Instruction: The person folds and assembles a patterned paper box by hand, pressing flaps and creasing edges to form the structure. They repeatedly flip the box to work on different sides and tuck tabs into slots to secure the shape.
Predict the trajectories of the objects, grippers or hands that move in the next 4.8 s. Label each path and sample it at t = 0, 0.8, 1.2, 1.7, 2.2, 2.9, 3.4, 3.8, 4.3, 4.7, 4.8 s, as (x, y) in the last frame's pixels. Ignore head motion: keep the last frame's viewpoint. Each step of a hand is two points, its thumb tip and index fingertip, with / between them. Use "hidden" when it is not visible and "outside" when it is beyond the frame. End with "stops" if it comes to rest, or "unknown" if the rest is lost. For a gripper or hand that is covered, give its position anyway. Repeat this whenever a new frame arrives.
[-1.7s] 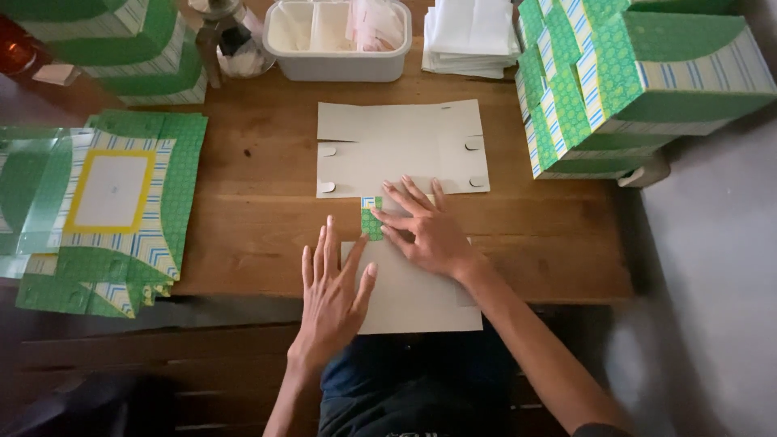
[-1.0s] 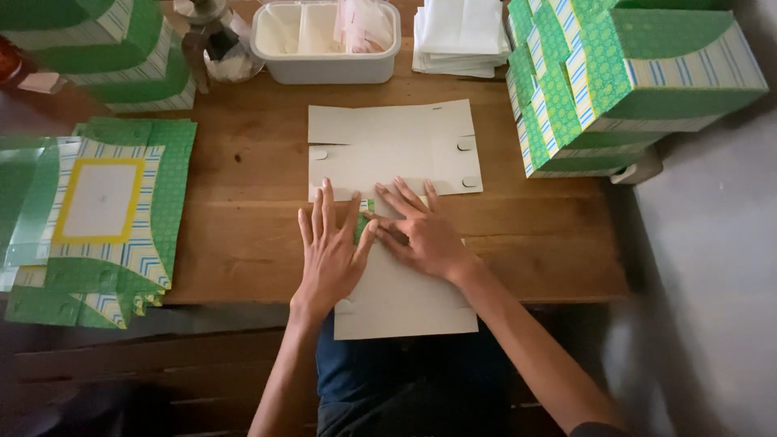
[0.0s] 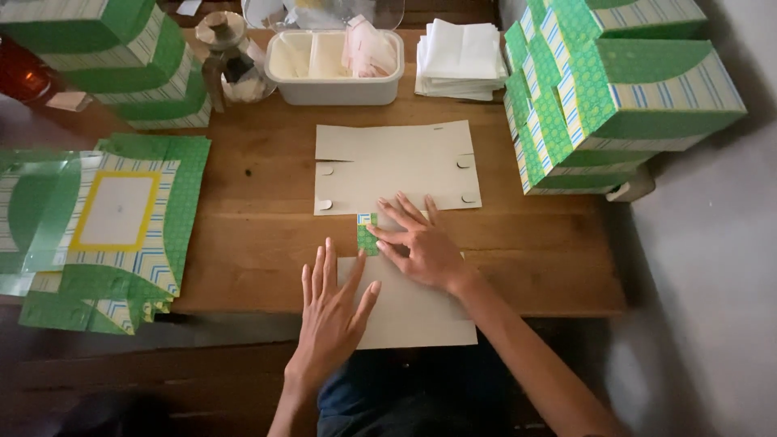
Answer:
green patterned paper box blank: (398, 227) (401, 224) (399, 221) (408, 224) (399, 202) (394, 217) stops
left hand: (376, 288)/(365, 251) (374, 240)/(373, 214) (347, 242)/(360, 201) (351, 244)/(362, 231) (325, 204)/(324, 189) (396, 213)/(388, 160) (419, 197)/(417, 161) (424, 204)/(419, 158) (423, 206)/(417, 191) (423, 217)/(413, 192) (423, 217)/(413, 193)
right hand: (380, 245)/(368, 230) (379, 248)/(367, 229) (438, 216)/(402, 207) (447, 219)/(438, 224) (487, 186)/(470, 176) (445, 202)/(446, 200) (444, 187)/(441, 188) (425, 198)/(427, 190) (427, 182)/(427, 156) (426, 197)/(427, 151) (426, 203)/(426, 150)

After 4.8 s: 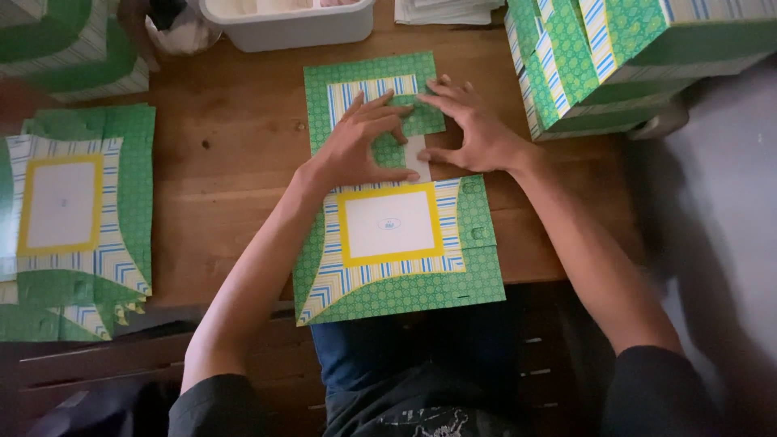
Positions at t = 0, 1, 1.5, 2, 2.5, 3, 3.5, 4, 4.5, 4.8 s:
left hand: (417, 179)/(403, 150) (419, 184)/(406, 146) (417, 186)/(404, 147) (413, 184)/(402, 144) (416, 185)/(405, 148) (418, 185)/(405, 149) (412, 168)/(404, 147) (408, 164)/(402, 146) (400, 166)/(403, 147) (359, 137)/(357, 92)
right hand: (420, 161)/(415, 95) (417, 140)/(417, 91) (414, 156)/(414, 101) (420, 184)/(414, 102) (414, 153)/(413, 102) (416, 143)/(413, 102) (419, 182)/(411, 105) (413, 143)/(412, 101) (418, 181)/(411, 104) (401, 168)/(413, 98)

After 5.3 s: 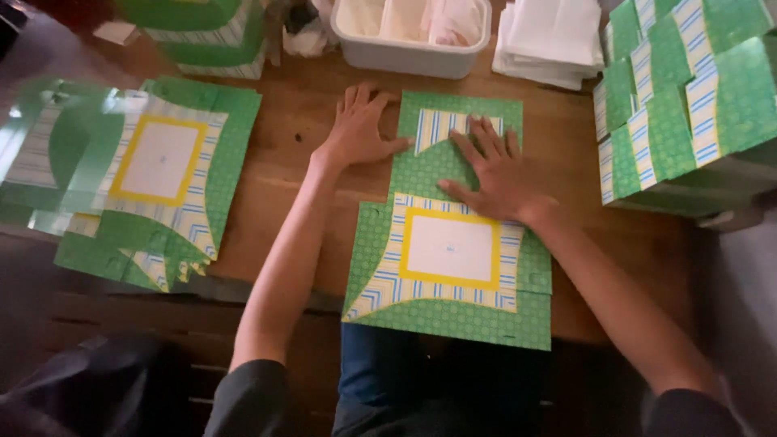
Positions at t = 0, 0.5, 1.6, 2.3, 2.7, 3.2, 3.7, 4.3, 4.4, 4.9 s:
green patterned paper box blank: (454, 206) (463, 208) (464, 211) (472, 214) stops
left hand: (410, 145)/(392, 99) (437, 132)/(428, 91) (435, 191)/(416, 163) (421, 193)/(435, 164) (428, 182)/(437, 158) (436, 174)/(433, 156) (432, 207)/(437, 157) (435, 189)/(434, 159) (436, 185)/(434, 160) (436, 174)/(433, 157)
right hand: (441, 190)/(451, 137) (454, 181)/(470, 129) (450, 184)/(463, 135) (457, 190)/(465, 138) (456, 175)/(461, 137) (447, 185)/(461, 137) stops

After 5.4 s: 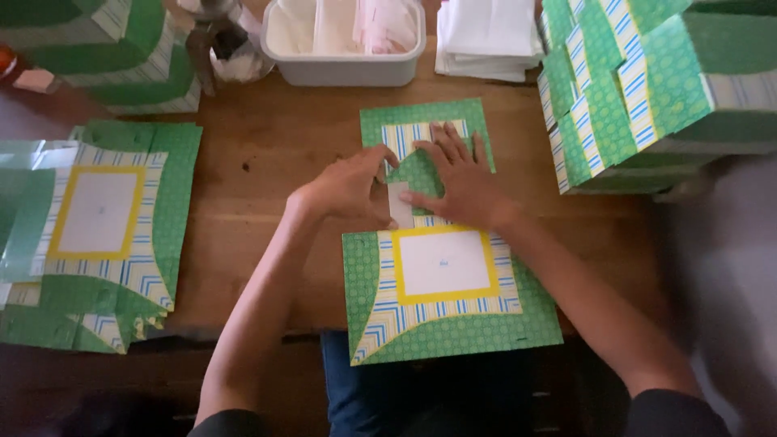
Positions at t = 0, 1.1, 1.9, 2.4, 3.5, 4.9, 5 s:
left hand: (393, 228)/(394, 168) (386, 190)/(392, 164) (394, 226)/(395, 163) (387, 189)/(394, 158) (392, 222)/(398, 163) (384, 219)/(397, 181) (378, 216)/(391, 189)
right hand: (401, 197)/(413, 145) (402, 194)/(414, 144) (403, 195)/(414, 144) (403, 191)/(415, 140) (402, 193)/(415, 142) (462, 188)/(448, 161) (467, 185)/(449, 159)

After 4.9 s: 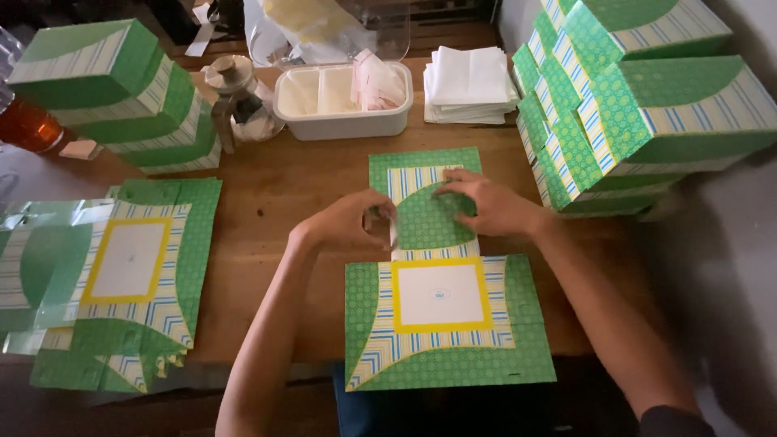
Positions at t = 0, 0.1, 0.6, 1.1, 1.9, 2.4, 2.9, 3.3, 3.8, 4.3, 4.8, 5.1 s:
green patterned paper box blank: (436, 256) (436, 255) (430, 231) (411, 144) (421, 193) (432, 197) (437, 219) (443, 220) (455, 228) stops
left hand: (385, 251)/(395, 217) (379, 249)/(390, 225) (389, 202)/(381, 187) (358, 167)/(356, 156) (376, 203)/(362, 202) (393, 212)/(384, 203) (377, 195)/(365, 207) (380, 197)/(376, 195) (387, 211)/(387, 205) (394, 213)/(393, 192) (408, 225)/(408, 220) (410, 229)/(410, 219)
right hand: (455, 220)/(440, 196) (459, 216)/(441, 194) (460, 170)/(445, 189) (477, 155)/(475, 156) (455, 203)/(466, 210) (441, 209)/(458, 219) (464, 210)/(480, 223) (451, 195)/(462, 195) (419, 241)/(426, 228) (434, 239)/(444, 229) stops

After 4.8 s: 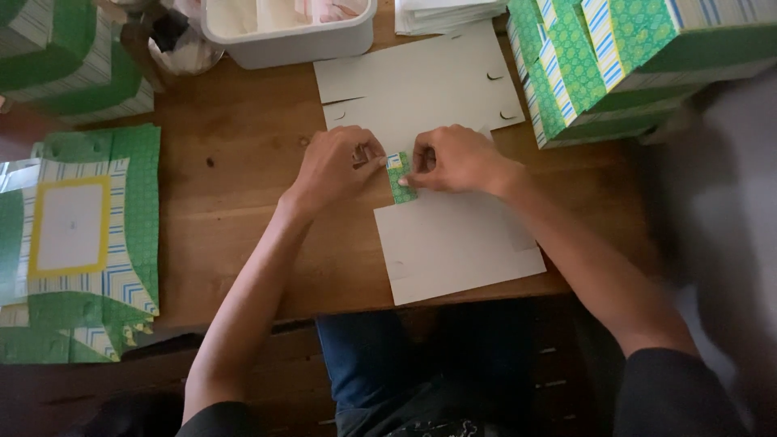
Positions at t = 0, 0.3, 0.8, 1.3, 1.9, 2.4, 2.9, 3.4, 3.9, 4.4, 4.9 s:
green patterned paper box blank: (437, 161) (436, 161) (435, 160) (436, 161) (434, 163) (431, 162) (401, 197) stops
left hand: (380, 164)/(380, 158) (383, 169)/(382, 158) (394, 195)/(385, 154) (386, 185)/(384, 152) (389, 153)/(381, 160) (381, 181)/(421, 158) (413, 189)/(407, 162) (454, 228)/(430, 148) (454, 224)/(416, 119) (450, 227)/(416, 135) (444, 224)/(419, 137)
right hand: (406, 183)/(420, 172) (405, 181)/(421, 171) (405, 183)/(420, 174) (403, 186)/(422, 176) (439, 135)/(453, 136) (456, 115)/(464, 99) (466, 114)/(478, 80) (458, 116)/(480, 75) (417, 143)/(412, 99) (455, 204)/(438, 168) (434, 220)/(429, 176)

